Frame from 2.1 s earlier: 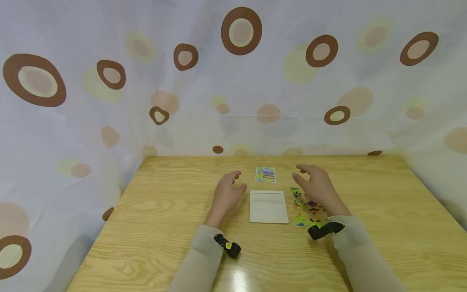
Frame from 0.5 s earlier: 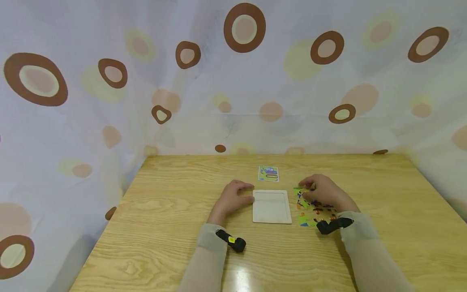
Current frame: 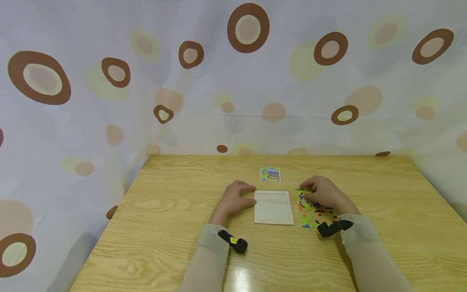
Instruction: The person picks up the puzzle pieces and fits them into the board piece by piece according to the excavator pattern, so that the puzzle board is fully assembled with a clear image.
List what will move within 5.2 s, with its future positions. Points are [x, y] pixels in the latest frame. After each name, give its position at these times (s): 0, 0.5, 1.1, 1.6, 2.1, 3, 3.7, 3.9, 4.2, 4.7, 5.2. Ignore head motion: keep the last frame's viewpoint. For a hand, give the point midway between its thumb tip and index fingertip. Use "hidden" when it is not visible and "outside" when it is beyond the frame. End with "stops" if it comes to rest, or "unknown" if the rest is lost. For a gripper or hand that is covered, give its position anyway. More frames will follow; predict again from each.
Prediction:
green corner puzzle piece with yellow excavator arm: [300, 193] [296, 191] [286, 193] [276, 194] [269, 196] [263, 199] stops
right hand: [303, 190] [300, 187] [291, 190] [281, 191] [275, 193] [268, 196] [272, 197] [271, 197] [271, 198] [270, 198] [271, 194]

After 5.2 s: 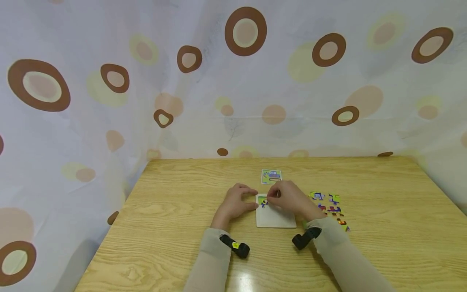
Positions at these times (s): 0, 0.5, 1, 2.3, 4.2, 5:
puzzle piece with blue cab window: [317, 195] hidden hidden [317, 196] [313, 192] [298, 190]
right hand: [272, 197] [282, 192] [298, 187] [319, 188] [317, 191] [303, 190]

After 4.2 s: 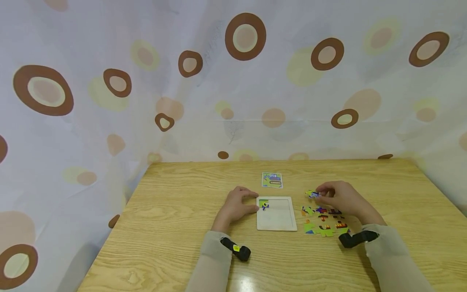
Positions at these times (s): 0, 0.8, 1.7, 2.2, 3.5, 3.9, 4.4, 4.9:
puzzle piece with blue cab window: [313, 195] [298, 192] [276, 195] [274, 201] stops
right hand: [317, 194] [303, 192] [281, 194] [280, 200] [279, 201] [278, 202] [278, 199] [286, 193]

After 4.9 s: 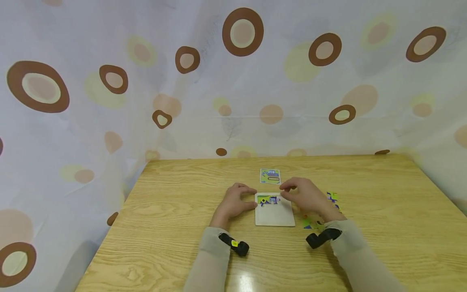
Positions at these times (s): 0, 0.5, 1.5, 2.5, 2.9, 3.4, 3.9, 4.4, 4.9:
green and purple corner puzzle piece: [333, 197] [333, 197] [333, 197] [332, 196] [332, 196] [333, 193] [326, 193] [314, 190] [297, 189]
right hand: [284, 190] [300, 185] [331, 187] [334, 193] [334, 194] [335, 192] [329, 190] [317, 187] [300, 186]

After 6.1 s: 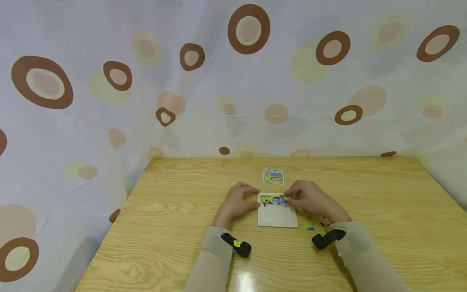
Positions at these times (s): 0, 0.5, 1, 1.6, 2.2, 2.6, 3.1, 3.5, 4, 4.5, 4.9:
right hand: [289, 196] [288, 198] [289, 200] [290, 198] [294, 192] [300, 190] [308, 193] [311, 197] [311, 202] stops

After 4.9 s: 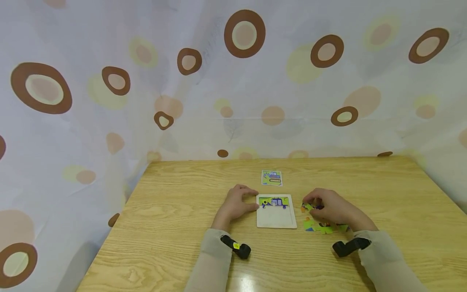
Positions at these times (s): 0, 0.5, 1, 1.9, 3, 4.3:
green and orange puzzle piece: [306, 208] [306, 206] [304, 205] [296, 201] [273, 199] [264, 210]
right hand: [308, 204] [306, 203] [306, 204] [297, 200] [278, 198] [268, 208]

